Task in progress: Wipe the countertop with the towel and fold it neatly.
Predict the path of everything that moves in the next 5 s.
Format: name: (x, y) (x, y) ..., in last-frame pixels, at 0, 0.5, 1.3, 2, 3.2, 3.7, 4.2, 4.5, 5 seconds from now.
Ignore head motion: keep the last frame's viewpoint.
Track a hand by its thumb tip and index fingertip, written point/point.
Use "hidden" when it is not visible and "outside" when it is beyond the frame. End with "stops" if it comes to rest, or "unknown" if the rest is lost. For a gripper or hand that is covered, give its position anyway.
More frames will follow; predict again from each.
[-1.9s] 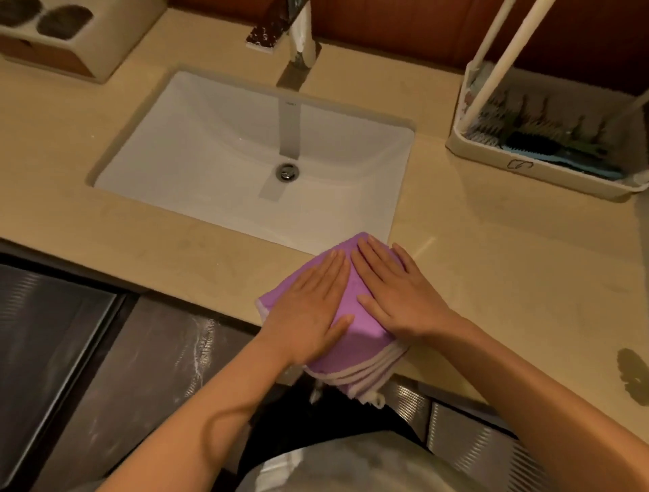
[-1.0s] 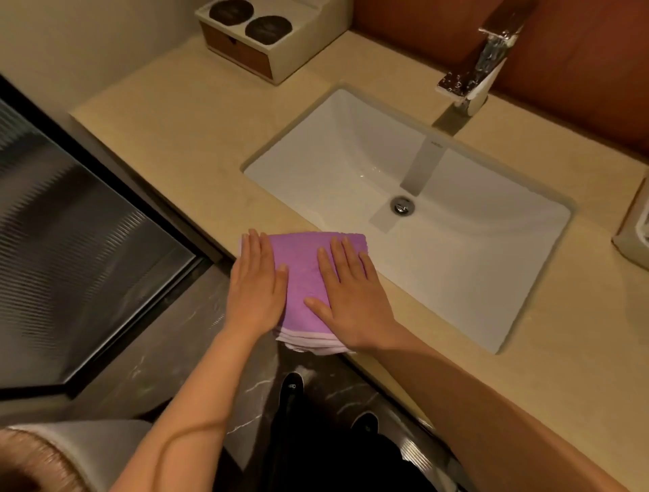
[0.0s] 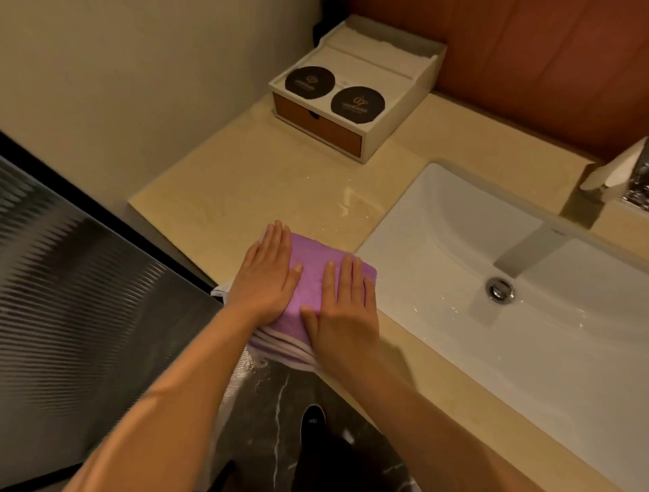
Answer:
purple towel with white trim: (302, 297) (257, 248) (235, 230) (250, 176) (300, 259) (301, 264) (315, 208) (320, 202) (339, 210)
left hand: (300, 260)/(285, 225) (252, 214)/(252, 181) (209, 204)/(196, 179) (244, 160)/(241, 139) (299, 244)/(292, 212) (298, 249)/(288, 218) (313, 196)/(318, 167) (320, 188)/(322, 160) (342, 199)/(325, 173)
right hand: (305, 302)/(335, 275) (258, 250)/(291, 227) (234, 219)/(237, 200) (255, 163)/(267, 139) (307, 252)/(316, 218) (309, 253)/(311, 219) (318, 205)/(334, 176) (325, 192)/(341, 171) (381, 207)/(402, 185)

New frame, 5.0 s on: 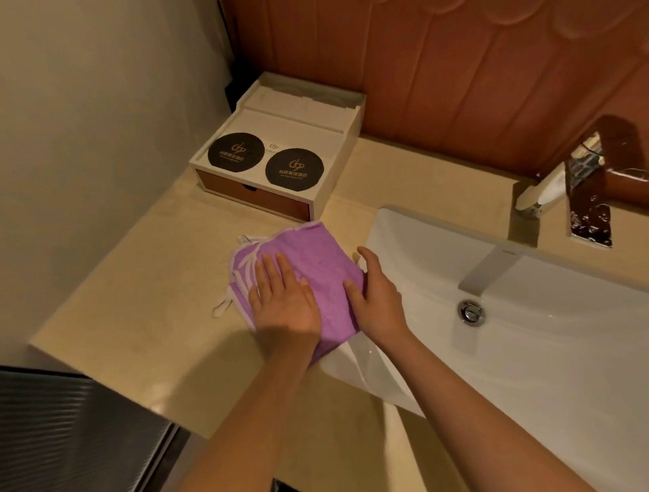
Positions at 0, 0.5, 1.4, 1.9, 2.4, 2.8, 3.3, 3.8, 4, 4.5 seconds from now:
purple towel with white trim: (300, 286) (356, 256) (391, 180) (428, 190) (450, 211) (486, 232) (565, 255) (581, 240) (591, 242) (606, 242)
left hand: (301, 274)/(275, 249) (368, 258)/(356, 224) (386, 159)/(378, 143) (427, 169)/(432, 151) (450, 199)/(459, 179) (493, 238)/(502, 210) (555, 274)/(538, 278) (591, 247)/(560, 238) (609, 229)/(570, 211) (629, 219)/(615, 196)
right hand: (344, 274)/(358, 244) (383, 203)/(384, 174) (396, 160)/(398, 142) (444, 167)/(449, 152) (467, 202)/(481, 187) (511, 249)/(523, 245) (587, 251)/(592, 229) (588, 219)/(574, 196) (617, 211)/(587, 192) (644, 223)/(643, 204)

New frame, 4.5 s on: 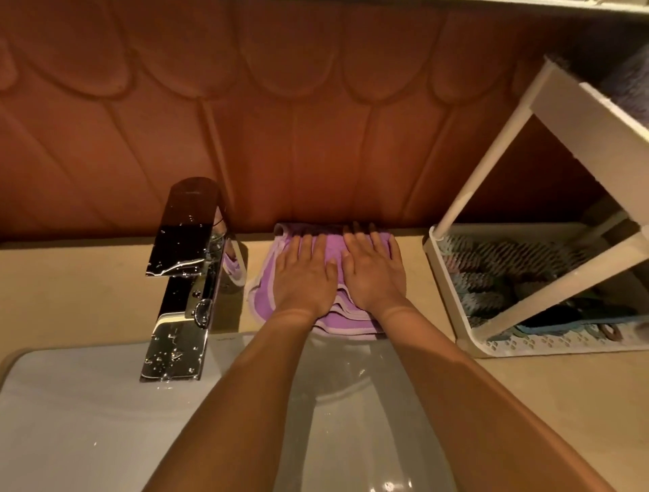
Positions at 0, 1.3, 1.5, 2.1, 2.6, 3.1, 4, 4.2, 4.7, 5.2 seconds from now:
purple towel with white trim: (327, 281) (426, 401) (459, 430) outside outside outside outside outside outside outside
left hand: (330, 254)/(318, 229) (433, 381)/(431, 337) (466, 412)/(460, 361) outside outside outside/(478, 491) outside outside outside outside
right hand: (346, 251)/(346, 228) (443, 398)/(462, 355) (480, 436)/(488, 380) outside outside outside outside outside outside outside

